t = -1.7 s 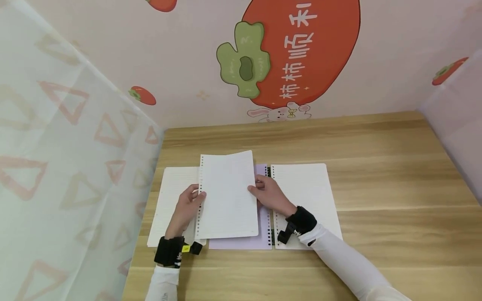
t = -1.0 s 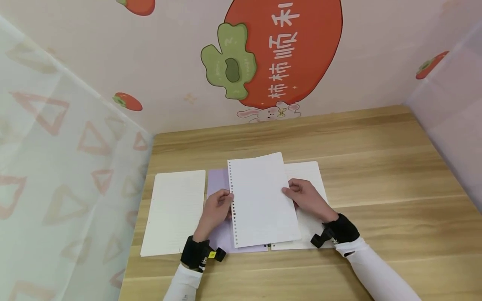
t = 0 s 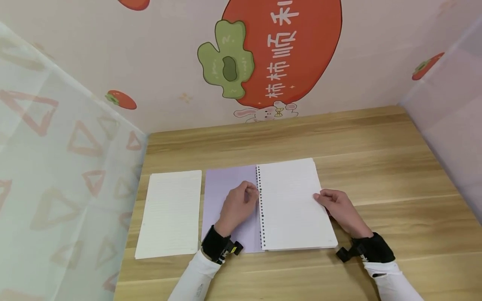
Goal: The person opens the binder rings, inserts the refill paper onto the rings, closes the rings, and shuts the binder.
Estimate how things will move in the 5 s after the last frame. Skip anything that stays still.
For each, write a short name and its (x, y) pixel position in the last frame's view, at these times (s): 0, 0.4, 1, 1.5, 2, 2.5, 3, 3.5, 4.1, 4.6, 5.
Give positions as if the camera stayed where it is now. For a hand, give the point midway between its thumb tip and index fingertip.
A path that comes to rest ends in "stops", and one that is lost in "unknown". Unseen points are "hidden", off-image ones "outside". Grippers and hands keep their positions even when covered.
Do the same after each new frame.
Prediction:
left hand: (255, 193) (257, 185) (256, 186) (261, 184) (265, 183) (266, 185) (265, 192) (271, 232) (271, 246) (267, 242) (233, 217)
right hand: (312, 199) (312, 198) (317, 199) (318, 197) (313, 197) (315, 197) (315, 199) (316, 198) (325, 191) (301, 180) (262, 179)

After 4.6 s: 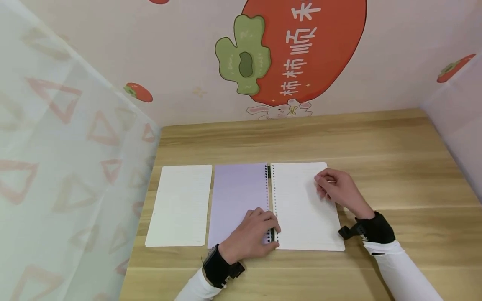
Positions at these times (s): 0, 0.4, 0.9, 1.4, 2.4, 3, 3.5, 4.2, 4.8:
white punched refill sheet: (181, 205) (181, 205) (181, 205) (181, 205) (178, 203) (183, 199) (204, 199) (242, 201) (284, 205)
left hand: (276, 241) (242, 214) (184, 195) (166, 198) (166, 199) (153, 198) (173, 198) (209, 199) (249, 202)
right hand: (313, 181) (273, 178) (226, 196) (204, 195) (199, 199) (204, 195) (225, 195) (267, 197) (306, 195)

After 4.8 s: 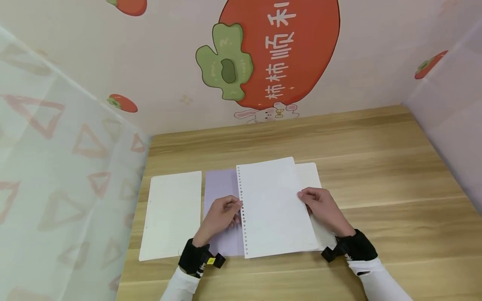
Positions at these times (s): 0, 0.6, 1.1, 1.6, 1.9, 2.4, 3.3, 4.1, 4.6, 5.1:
white punched refill sheet: (273, 207) (294, 206) (297, 207) (297, 207) (297, 206) (296, 206) stops
left hand: (238, 206) (254, 203) (263, 193) (265, 191) (265, 191) (265, 194) (270, 241) (270, 244) (243, 226) (194, 209)
right hand: (294, 196) (315, 199) (317, 198) (317, 198) (318, 197) (318, 197) (319, 197) (316, 189) (264, 191) (224, 200)

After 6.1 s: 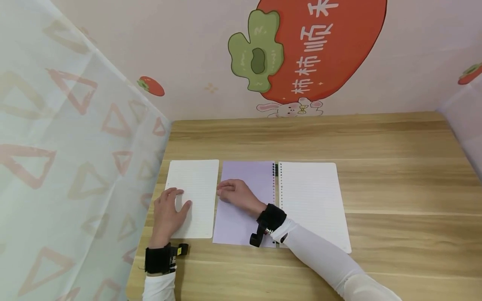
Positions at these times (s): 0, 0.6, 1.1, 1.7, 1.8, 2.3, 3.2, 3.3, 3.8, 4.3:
white punched refill sheet: (188, 198) (189, 199) (188, 199) (191, 197) (192, 197) (210, 197) (261, 200) (267, 201) (291, 204) (307, 206)
left hand: (181, 198) (181, 199) (180, 198) (171, 196) (169, 195) (177, 195) (228, 193) (234, 194) (256, 195) (270, 198)
right hand: (214, 191) (212, 188) (205, 197) (211, 195) (213, 195) (234, 194) (286, 195) (291, 196) (315, 197) (330, 199)

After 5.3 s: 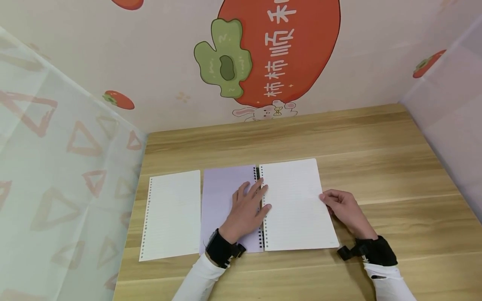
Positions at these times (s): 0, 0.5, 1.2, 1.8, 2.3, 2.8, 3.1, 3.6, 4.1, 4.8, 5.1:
left hand: (264, 196) (263, 192) (264, 192) (267, 232) (269, 243) (270, 244) (265, 238) (221, 210) (161, 201) (138, 201) (136, 205)
right hand: (317, 197) (317, 196) (317, 196) (316, 196) (319, 196) (321, 189) (300, 184) (254, 185) (210, 203) (186, 223) (184, 225)

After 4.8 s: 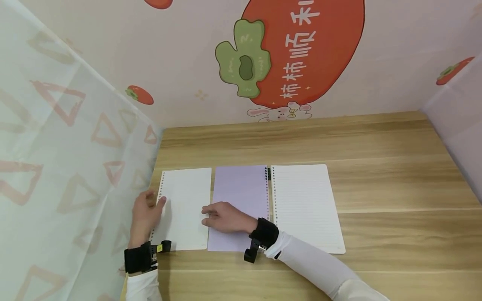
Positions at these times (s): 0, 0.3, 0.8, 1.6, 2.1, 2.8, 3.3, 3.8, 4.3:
white punched refill sheet: (182, 209) (179, 211) (177, 213) (178, 213) (192, 212) (231, 208) (259, 209) (278, 211) (292, 209)
left hand: (152, 194) (150, 198) (154, 202) (155, 201) (169, 201) (197, 201) (224, 202) (241, 202) (256, 199)
right hand: (198, 218) (196, 220) (196, 218) (200, 207) (215, 208) (253, 198) (281, 201) (300, 205) (314, 206)

